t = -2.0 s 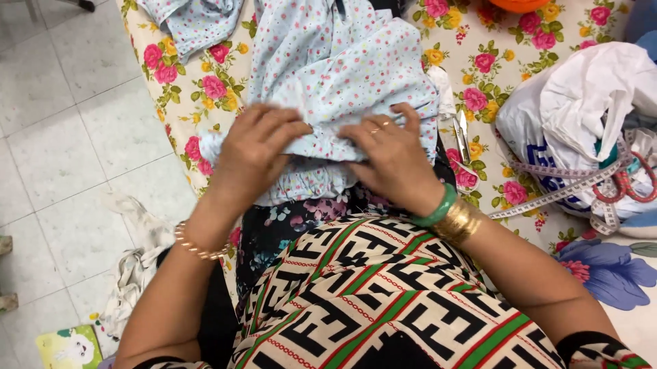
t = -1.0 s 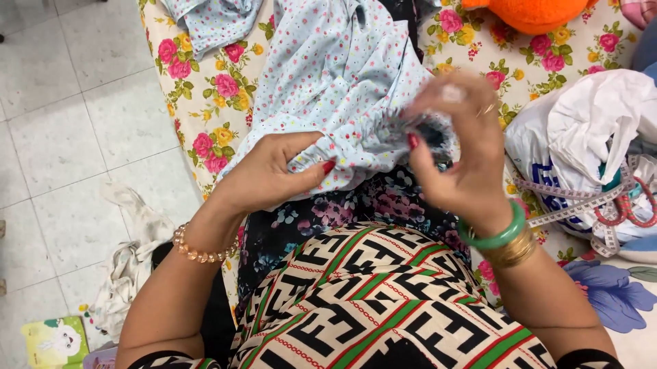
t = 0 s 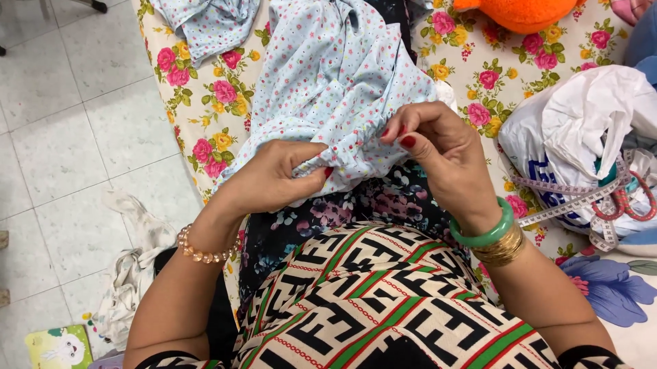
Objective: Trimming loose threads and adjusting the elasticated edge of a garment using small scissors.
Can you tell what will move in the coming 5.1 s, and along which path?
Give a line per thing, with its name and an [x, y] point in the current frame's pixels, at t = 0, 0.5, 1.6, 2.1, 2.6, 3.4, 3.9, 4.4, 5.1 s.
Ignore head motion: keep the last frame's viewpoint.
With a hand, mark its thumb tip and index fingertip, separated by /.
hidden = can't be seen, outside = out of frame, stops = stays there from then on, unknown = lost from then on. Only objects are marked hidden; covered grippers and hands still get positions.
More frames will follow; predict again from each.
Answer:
light blue dotted pants with elastic waistband: [335, 100] [338, 101] [336, 103] [333, 102] [334, 103] [332, 104] [331, 112] stops
left hand: [319, 179]/[336, 165] [331, 182]/[327, 185] [334, 179]/[335, 189] [333, 168]/[328, 191] [344, 165]/[322, 192] [340, 195]/[352, 190] [332, 219]/[350, 212] [345, 212]/[350, 214] [350, 203]/[357, 205]
right hand: [401, 140]/[406, 135] [359, 170]/[360, 163] [366, 170]/[366, 165] [383, 171]/[377, 158] [373, 165]/[370, 159] [391, 164]/[370, 128] [377, 219]/[380, 196] [407, 204]/[407, 192] [375, 187]/[374, 185]

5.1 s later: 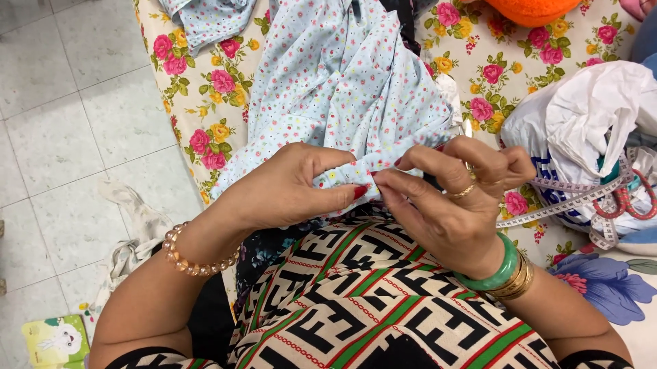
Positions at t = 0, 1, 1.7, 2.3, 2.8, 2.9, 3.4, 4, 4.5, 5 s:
light blue dotted pants with elastic waistband: [335, 105] [343, 100] [339, 90] [349, 94] [346, 103] [348, 103] [349, 105] [347, 102] [346, 88] [354, 91]
left hand: [354, 197]/[362, 199] [335, 184]/[340, 134] [331, 173]/[312, 180] [313, 179]/[301, 188] [354, 187]/[328, 216] [359, 187]/[335, 215] [355, 176]/[337, 204] [345, 164]/[326, 194] [292, 153]/[273, 178] [285, 162]/[319, 148]
right hand: [381, 181]/[380, 178] [434, 156]/[426, 170] [388, 156]/[367, 102] [430, 144]/[423, 158] [396, 192]/[387, 186] [389, 190]/[383, 186] [393, 169]/[390, 173] [402, 172]/[395, 158] [457, 143]/[448, 135] [419, 142]/[400, 138]

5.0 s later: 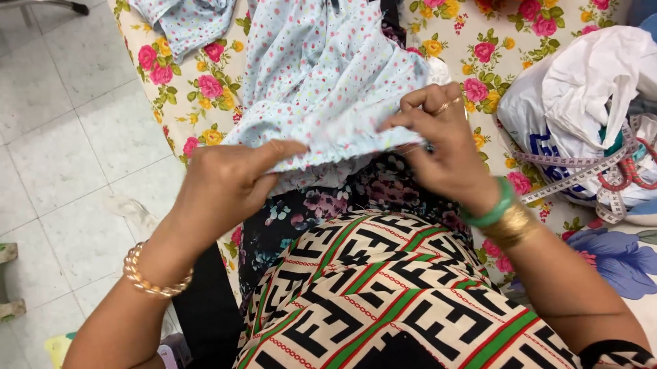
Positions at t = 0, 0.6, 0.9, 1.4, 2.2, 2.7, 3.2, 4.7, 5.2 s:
light blue dotted pants with elastic waistband: [326, 90] [309, 105] [304, 105] [311, 105] [308, 108] [308, 107] [310, 107] [314, 101] [308, 105]
left hand: [265, 169]/[297, 151] [309, 186]/[299, 198] [312, 190]/[322, 193] [318, 183]/[328, 188] [317, 185]/[329, 188] [318, 185]/[335, 182] [317, 181]/[321, 189] [296, 175]/[302, 183] [264, 112]/[228, 155]
right hand: [399, 134]/[379, 132] [405, 122]/[396, 112] [355, 163]/[350, 164] [384, 161]/[376, 159] [342, 181]/[348, 162] [353, 160]/[346, 161] [419, 129]/[427, 133] [374, 135]/[367, 125] [333, 206]/[353, 182]

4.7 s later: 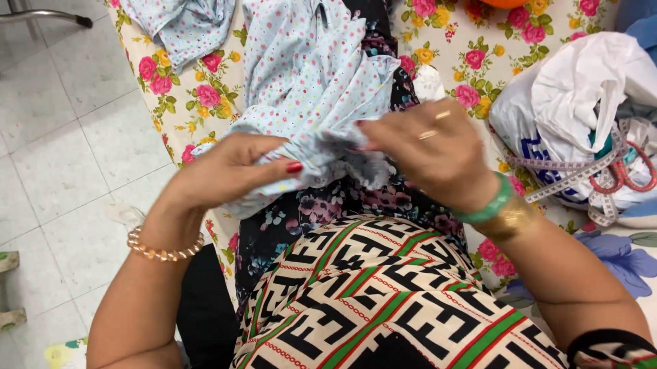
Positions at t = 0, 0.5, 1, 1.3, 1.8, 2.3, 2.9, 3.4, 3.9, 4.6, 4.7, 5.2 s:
light blue dotted pants with elastic waistband: [310, 100] [303, 104] [286, 54] [304, 45] [327, 33] [294, 23] outside outside outside [290, 3] [291, 5] outside
left hand: [292, 172]/[297, 181] [261, 110]/[225, 152] [170, 45]/[159, 59] unknown
right hand: [368, 134]/[361, 124] [327, 202]/[346, 178] unknown

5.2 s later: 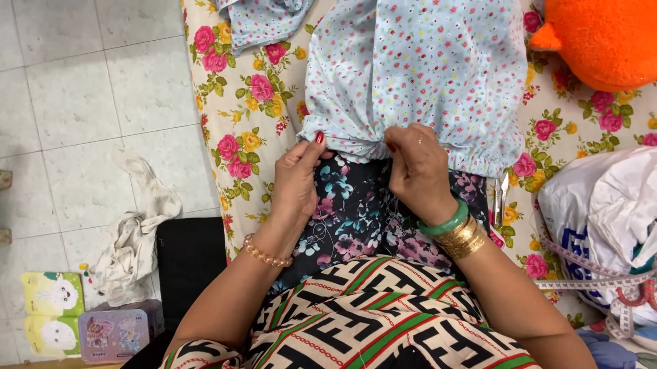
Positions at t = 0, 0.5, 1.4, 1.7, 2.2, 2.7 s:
left hand: [324, 135]/[329, 144] [303, 157]/[300, 164] [337, 152]/[335, 163] [337, 167]/[340, 161] [327, 175]/[341, 144] [328, 164]/[345, 155]
right hand: [396, 138]/[384, 138] [419, 163]/[415, 138] [414, 120]/[417, 119] [363, 156]/[358, 144] [354, 156]/[363, 130] [358, 157]/[355, 152]

